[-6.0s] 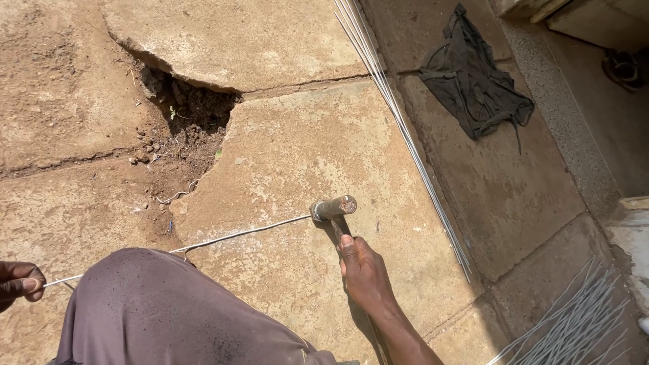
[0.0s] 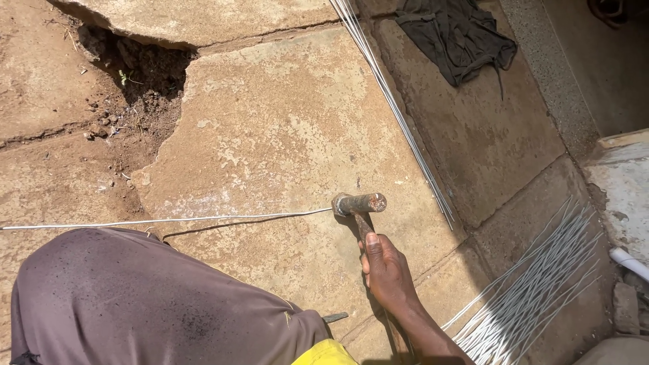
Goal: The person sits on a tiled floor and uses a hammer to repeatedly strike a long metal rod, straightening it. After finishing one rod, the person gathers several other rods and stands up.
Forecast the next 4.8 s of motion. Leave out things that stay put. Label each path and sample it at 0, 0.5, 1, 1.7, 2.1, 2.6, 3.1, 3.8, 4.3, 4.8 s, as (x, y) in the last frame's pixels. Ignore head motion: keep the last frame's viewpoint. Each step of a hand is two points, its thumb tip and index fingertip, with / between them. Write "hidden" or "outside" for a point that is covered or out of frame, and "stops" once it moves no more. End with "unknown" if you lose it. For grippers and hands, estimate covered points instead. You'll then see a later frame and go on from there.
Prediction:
metal-headed hammer: (362, 219) (348, 215) (336, 222) (357, 217) (357, 214) (370, 205) (359, 213) (324, 218) (306, 217) (312, 215)
long thin metal rod: hidden hidden (160, 233) (169, 235) (164, 232) (157, 229) (155, 230) (124, 220) (126, 221) (120, 231)
right hand: (373, 236)/(359, 250) (359, 232)/(345, 247) (348, 240)/(339, 257) (365, 233)/(355, 247) (368, 234)/(357, 248) (382, 224)/(365, 237) (370, 229)/(354, 244) (335, 238)/(329, 255) (321, 234)/(319, 254) (324, 234)/(320, 254)

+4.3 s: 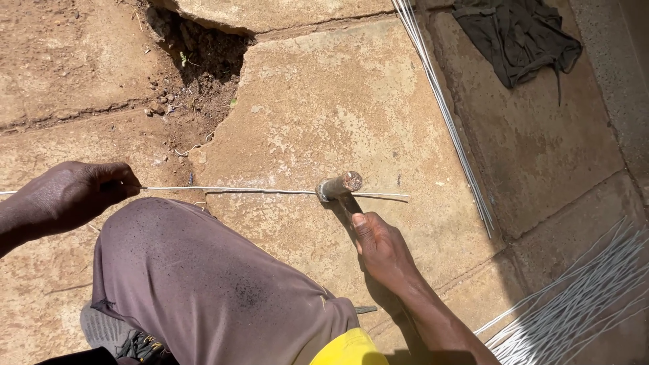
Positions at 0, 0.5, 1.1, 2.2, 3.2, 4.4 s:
metal-headed hammer: (346, 201) (351, 200) (345, 201) (322, 204) (340, 215) (334, 149)
long thin metal rod: (177, 188) (172, 197) (192, 198) (188, 196) (179, 192) (162, 201)
left hand: (129, 190)/(128, 196) (135, 198)/(138, 207) (135, 204)/(141, 210) (137, 198)/(140, 208) (150, 198)/(155, 208) (145, 205)/(148, 222)
right hand: (360, 219)/(355, 239) (362, 220)/(355, 239) (354, 220)/(351, 237) (335, 222)/(327, 237) (352, 233)/(336, 248) (347, 166)/(338, 185)

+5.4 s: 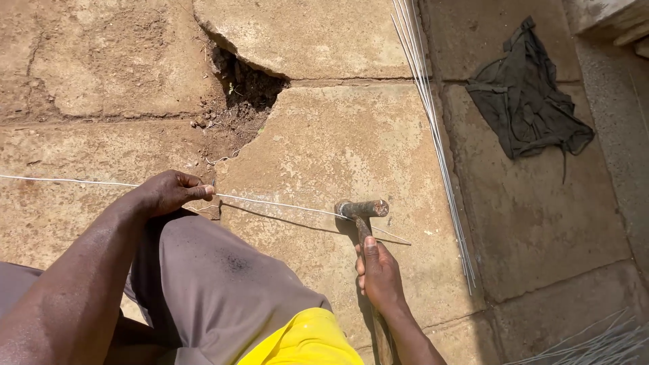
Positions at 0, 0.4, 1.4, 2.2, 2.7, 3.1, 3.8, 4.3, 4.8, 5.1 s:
metal-headed hammer: (362, 224) (364, 227) (347, 245) (353, 241) (364, 240) (352, 243) (356, 239) (349, 232) (334, 224) (329, 219)
left hand: (212, 195)/(208, 202) (216, 186)/(208, 190) (217, 182)/(211, 183) (208, 196)/(207, 195) (207, 191)/(205, 192) (206, 189)/(205, 189) (211, 199)/(212, 202) (210, 198)/(213, 198) stops
right hand: (372, 238)/(355, 252) (371, 245)/(358, 255) (359, 258)/(347, 278) (366, 254)/(350, 271) (372, 256)/(359, 268) (359, 259)/(348, 271) (364, 254)/(350, 268) (357, 250)/(344, 261) (339, 244)/(335, 253) (336, 233)/(332, 253)

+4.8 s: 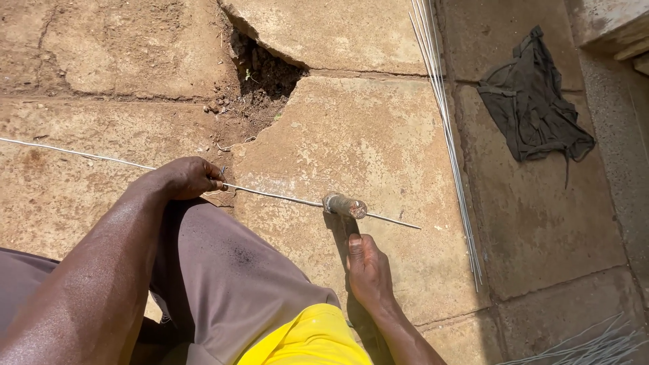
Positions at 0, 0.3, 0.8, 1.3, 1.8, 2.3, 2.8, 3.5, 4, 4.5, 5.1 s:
metal-headed hammer: (349, 221) (344, 216) (377, 222) (372, 220) (406, 228) (390, 228) (374, 226) (343, 209) (352, 207) (345, 209) (315, 207)
right hand: (354, 241)/(348, 250) (353, 230)/(346, 249) (388, 237)/(371, 257) (377, 238)/(366, 250) (414, 244)/(396, 255) (398, 242)/(381, 255) (383, 241)/(367, 257) (355, 226)/(342, 245) (361, 223)/(349, 241) (355, 224)/(345, 248) (323, 223)/(321, 235)

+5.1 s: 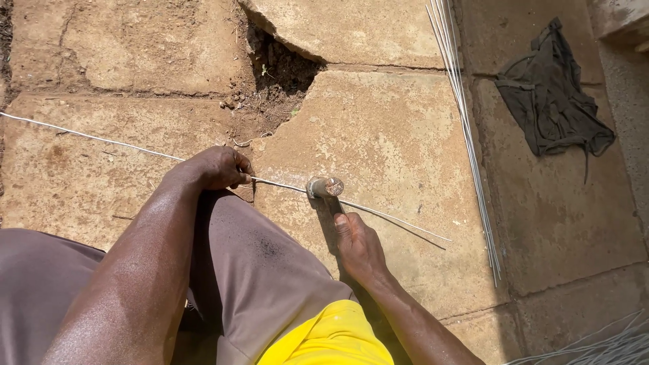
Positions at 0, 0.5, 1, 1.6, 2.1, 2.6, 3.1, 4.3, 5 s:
metal-headed hammer: (331, 202) (323, 198) (322, 196) (337, 193) (332, 195) (319, 199) (339, 204) (349, 205) (310, 193)
long thin metal rod: (233, 173) (229, 174) (236, 175) (232, 171) (237, 178) (241, 179) (246, 178) (233, 170) (234, 171)
right hand: (339, 217)/(337, 230) (332, 212)/(331, 225) (332, 210)/(330, 225) (346, 205)/(340, 230) (345, 208)/(335, 228) (331, 214)/(326, 232) (350, 218)/(343, 236) (360, 220)/(347, 238) (319, 208)/(320, 221)

